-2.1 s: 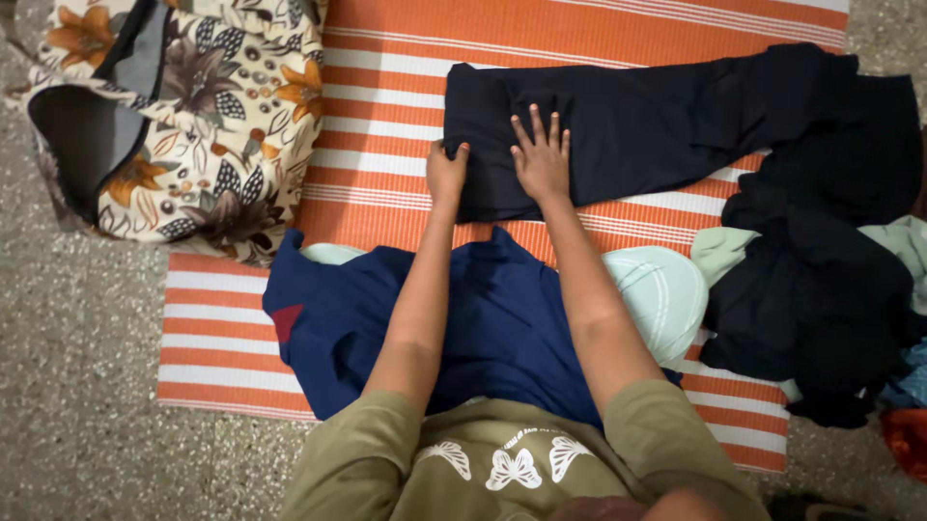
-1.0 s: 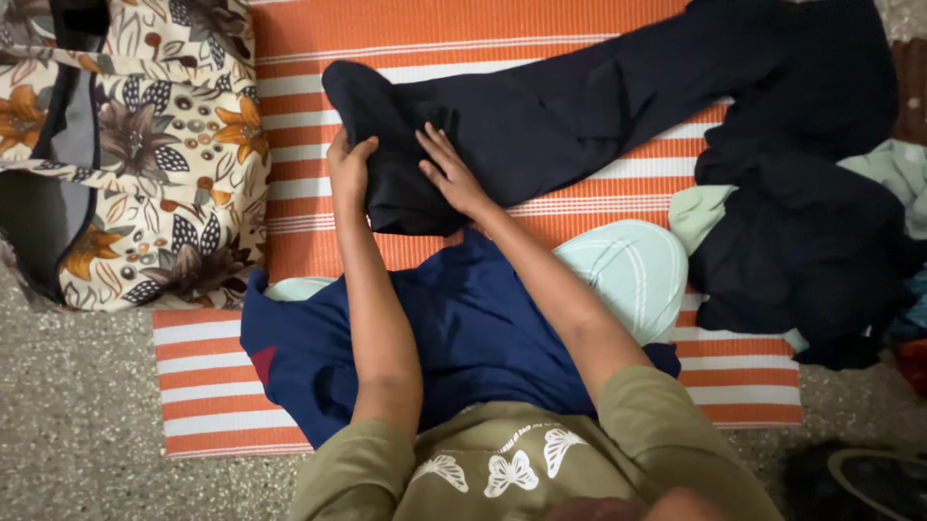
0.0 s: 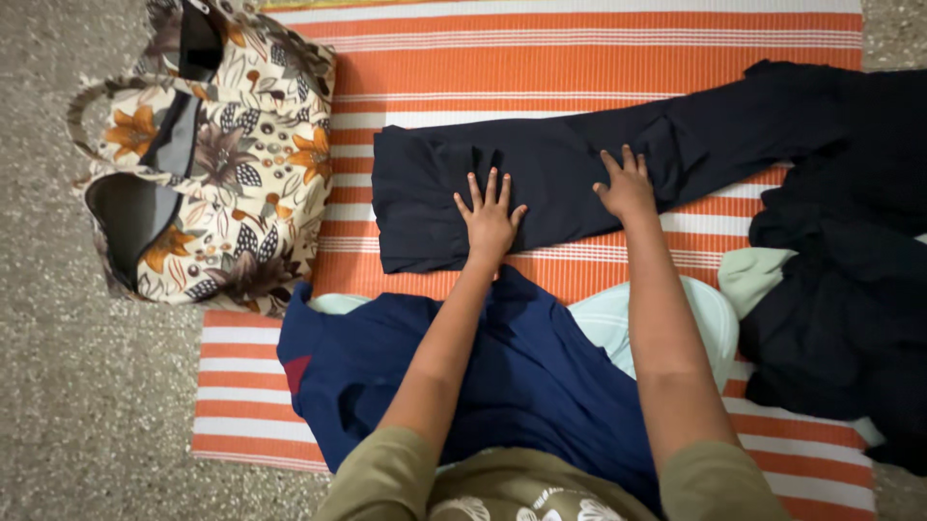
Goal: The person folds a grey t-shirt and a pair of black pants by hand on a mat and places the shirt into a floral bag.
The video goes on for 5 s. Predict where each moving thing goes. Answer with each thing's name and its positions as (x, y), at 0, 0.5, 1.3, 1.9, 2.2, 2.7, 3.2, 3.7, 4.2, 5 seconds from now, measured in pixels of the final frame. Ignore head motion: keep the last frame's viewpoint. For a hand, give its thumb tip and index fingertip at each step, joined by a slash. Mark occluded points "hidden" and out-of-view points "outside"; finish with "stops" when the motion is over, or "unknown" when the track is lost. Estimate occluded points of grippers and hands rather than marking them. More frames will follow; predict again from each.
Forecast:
black pants: (572, 177) (575, 167) (585, 167) (545, 182) stops
left hand: (525, 207)/(505, 175) (513, 184)/(496, 149) (518, 176)/(499, 146) (518, 190)/(504, 157) (525, 187)/(509, 156) (549, 190)/(528, 152) stops
right hand: (595, 189)/(604, 151) (602, 186)/(615, 156) (715, 149)/(718, 137) (650, 187)/(663, 184) (673, 181)/(676, 184) (669, 172)/(672, 173) (761, 167)/(771, 153) (791, 156)/(786, 162) (717, 181)/(753, 174) (637, 155)/(659, 128)

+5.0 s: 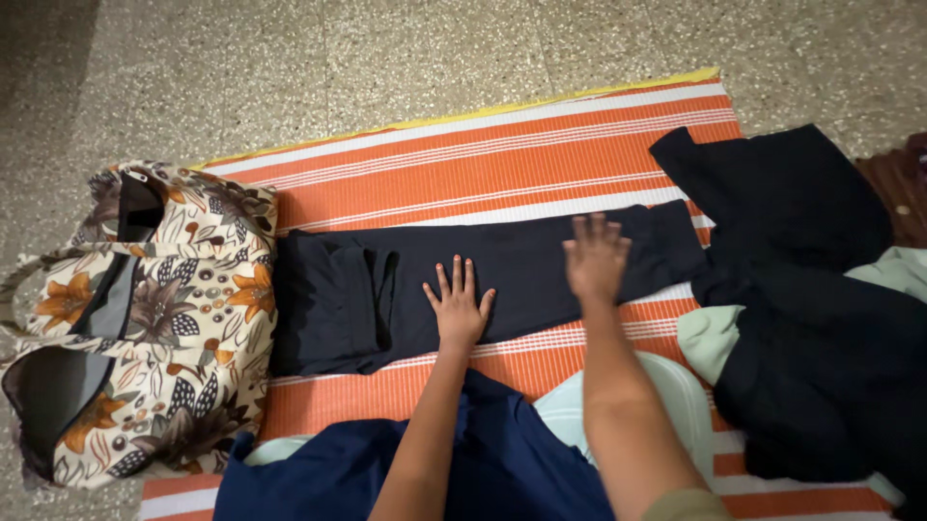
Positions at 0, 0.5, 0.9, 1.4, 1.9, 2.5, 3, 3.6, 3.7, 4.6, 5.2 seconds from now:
right hand: (567, 243)/(580, 217) (574, 237)/(594, 209) (524, 261)/(522, 234) (489, 260)/(495, 231) (566, 240)/(583, 215) (547, 252)/(567, 233) (503, 260)/(524, 231) (540, 246)/(564, 222) (501, 262)/(515, 233) (480, 266)/(486, 242) (476, 266)/(483, 241)

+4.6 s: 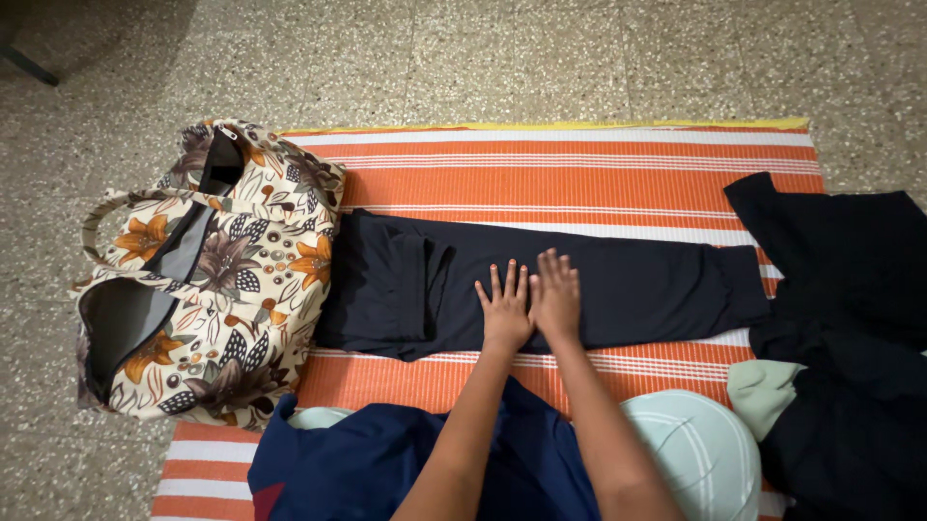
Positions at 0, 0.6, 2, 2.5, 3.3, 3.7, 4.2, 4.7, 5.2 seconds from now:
left hand: (536, 304)/(522, 267) (539, 302)/(521, 266) (545, 308)/(524, 272) (543, 307)/(522, 271) (543, 304)/(522, 269) (539, 309)/(523, 270) (541, 305)/(521, 270) (544, 309)/(521, 271) (497, 312)/(494, 278)
right hand: (535, 276)/(545, 254) (531, 275)/(543, 252) (639, 267)/(659, 251) (590, 266)/(602, 240) (648, 263)/(684, 253) (540, 262)/(565, 243) (604, 266)/(639, 252) (561, 276)/(570, 250) (552, 297)/(555, 267)

